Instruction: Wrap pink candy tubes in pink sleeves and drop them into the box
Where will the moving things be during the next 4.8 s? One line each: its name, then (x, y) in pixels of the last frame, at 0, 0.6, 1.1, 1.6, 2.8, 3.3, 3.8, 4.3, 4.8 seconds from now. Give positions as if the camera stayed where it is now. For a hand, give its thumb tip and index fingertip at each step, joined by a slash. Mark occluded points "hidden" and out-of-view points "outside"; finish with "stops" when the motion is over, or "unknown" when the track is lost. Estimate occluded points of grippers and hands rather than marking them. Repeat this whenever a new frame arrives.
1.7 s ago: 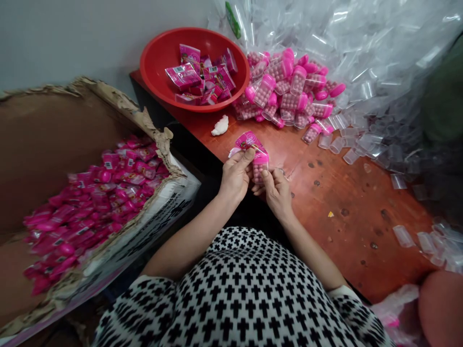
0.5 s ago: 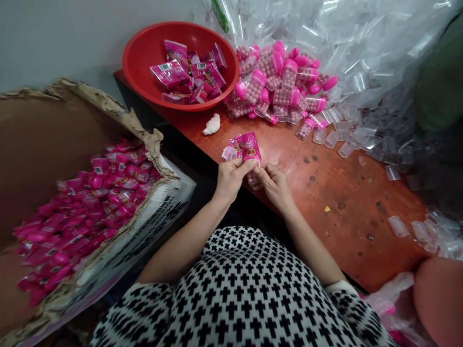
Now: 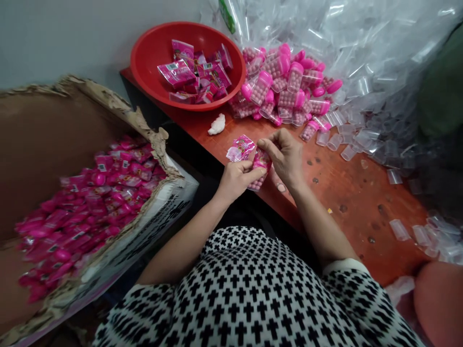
pink-capped candy tube: (259, 173) (252, 161) (254, 159) (252, 166) hidden hidden hidden hidden hidden
pink printed sleeve: (263, 157) (243, 134) (247, 138) (246, 148) hidden hidden hidden hidden hidden
pink-capped candy tube: (310, 130) (310, 130) (310, 130) (310, 130) (310, 130) (315, 126) (306, 143) (280, 148) (263, 174)
pink printed sleeve: hidden hidden hidden hidden (253, 148) (253, 160) (248, 155) (255, 159) (246, 148)
left hand: (267, 170)/(262, 178) (248, 142)/(252, 151) (256, 149)/(255, 157) (257, 161)/(254, 171) (250, 153)/(244, 142) (257, 154)/(251, 159) (252, 152)/(247, 154) (260, 160)/(259, 164) (247, 149)/(247, 155)
right hand: (262, 133)/(271, 145) (252, 171)/(254, 173) (254, 169)/(258, 173) (253, 164)/(258, 170) (258, 145)/(264, 137) (303, 122)/(313, 123) (298, 139)/(298, 144) (261, 146)/(273, 153) (256, 180)/(259, 180)

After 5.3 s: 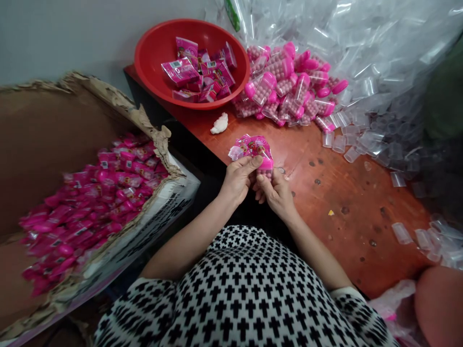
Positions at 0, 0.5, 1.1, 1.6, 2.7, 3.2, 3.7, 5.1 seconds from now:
pink-capped candy tube: (265, 173) (266, 171) (263, 170) (261, 172) (257, 167) (259, 171) (260, 169) (263, 168)
pink printed sleeve: (260, 151) (263, 146) (258, 146) (259, 149) (249, 145) (257, 149) (254, 147) (264, 146)
left hand: (265, 156)/(260, 167) (270, 160)/(264, 171) (268, 158)/(260, 168) (266, 160)/(260, 171) (260, 152)/(252, 163) (265, 159)/(262, 167) (260, 157)/(260, 165) (251, 161)/(256, 166)
right hand: (259, 176)/(261, 179) (260, 173)/(260, 178) (257, 171)/(259, 177) (265, 171)/(259, 176) (258, 174)/(262, 178) (259, 176)/(261, 181) (260, 173)/(262, 179) (265, 169)/(263, 173)

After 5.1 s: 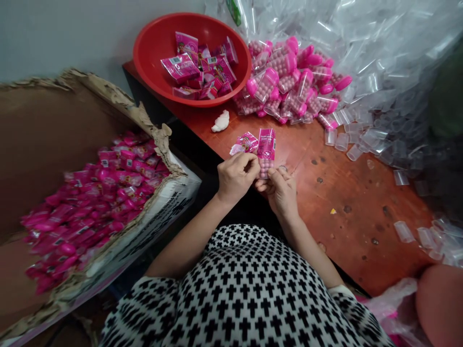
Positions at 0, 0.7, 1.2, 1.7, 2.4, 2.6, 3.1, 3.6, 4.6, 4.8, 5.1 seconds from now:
pink-capped candy tube: (265, 166) (264, 164) (263, 166) (258, 167) (248, 162) (119, 138) hidden hidden hidden hidden hidden
pink printed sleeve: (267, 144) (267, 141) (265, 143) (254, 145) (240, 150) (115, 136) hidden hidden hidden hidden hidden
pink-capped candy tube: (328, 120) (328, 120) (328, 120) (328, 120) (328, 120) (328, 120) (328, 120) (328, 120) (330, 115) (323, 127) (312, 144)
left hand: (254, 160)/(258, 165) (255, 160)/(259, 156) (252, 161)/(256, 164) (255, 154)/(256, 164) (249, 156)/(249, 163) (132, 138)/(185, 124) (226, 124)/(224, 123) (246, 147)/(248, 142) (257, 145)/(250, 151) (248, 142)/(246, 146) (249, 142)/(246, 146)
right hand: (268, 167)/(266, 172) (268, 166)/(263, 168) (267, 166)/(263, 169) (263, 166)/(258, 166) (267, 161)/(266, 168) (277, 159)/(275, 167) (274, 163)/(274, 172) (269, 147)/(270, 155) (326, 120)/(322, 119) unknown

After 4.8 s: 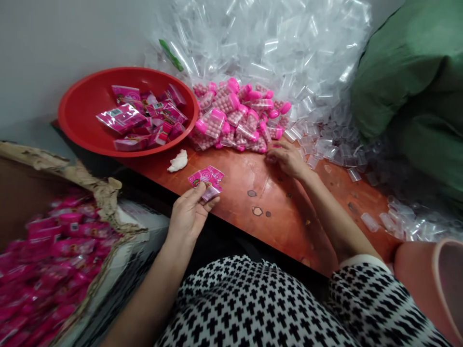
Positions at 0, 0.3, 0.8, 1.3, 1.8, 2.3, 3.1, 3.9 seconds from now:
pink-capped candy tube: (278, 149) (272, 166) (216, 214) (212, 211) (219, 208) (225, 210) stops
pink printed sleeve: (207, 188) (208, 185) (196, 184) (197, 185) (211, 184) (219, 180) stops
left hand: (207, 182)/(207, 185) (209, 181)/(206, 186) (193, 182)/(197, 184) (200, 183)/(203, 188) (218, 189)/(220, 192) (228, 188)/(225, 200) (231, 191)/(230, 198) (231, 193)/(232, 203)

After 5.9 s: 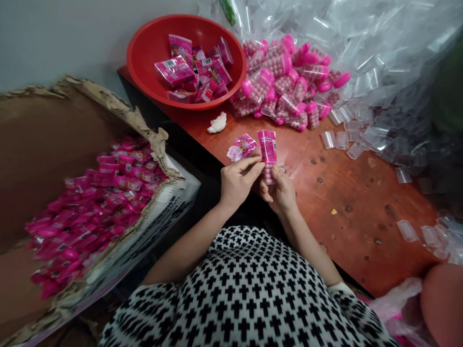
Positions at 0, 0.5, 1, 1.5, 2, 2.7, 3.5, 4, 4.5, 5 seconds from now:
pink-capped candy tube: (269, 169) (266, 170) (266, 170) (268, 170) (259, 170) (260, 172) (253, 173) (118, 146) hidden hidden
pink printed sleeve: (268, 147) (265, 148) (264, 149) (270, 148) (251, 148) (251, 152) (248, 152) (113, 139) hidden hidden
left hand: (262, 164)/(264, 159) (259, 162)/(261, 167) (257, 163)/(259, 168) (256, 164)/(256, 163) (265, 161)/(260, 168) (264, 165)/(260, 172) (260, 168)/(258, 175) (158, 146)/(196, 131) (243, 151)/(246, 145) (245, 146)/(245, 143)
right hand: (272, 166)/(267, 173) (269, 167)/(263, 173) (269, 168)/(262, 175) (271, 165)/(264, 174) (255, 175)/(254, 182) (256, 177)/(257, 187) (261, 178)/(255, 179) (270, 166)/(267, 171) (262, 161)/(262, 169) (251, 139)/(258, 130)

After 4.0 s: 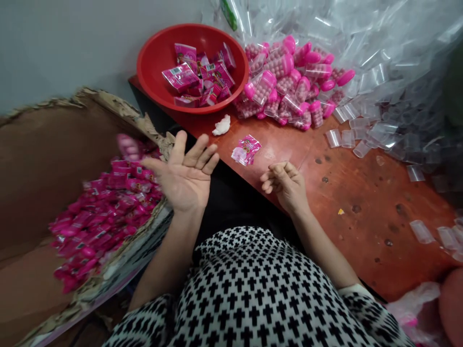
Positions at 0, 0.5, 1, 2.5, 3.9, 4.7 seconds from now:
pink printed sleeve: hidden (245, 151) (251, 147) (251, 154) (254, 144) (260, 141)
pink-capped candy tube: hidden hidden hidden (302, 152) (268, 169) (269, 171)
left hand: (166, 149)/(201, 134) (247, 152)/(250, 146) (248, 147)/(249, 144) (250, 151)/(249, 153) (265, 152)/(259, 156) (272, 154)/(265, 164)
right hand: (274, 166)/(271, 171) (265, 161)/(266, 169) (254, 140)/(261, 131) (307, 149)/(314, 150) (262, 174)/(272, 172) (264, 170)/(269, 170)

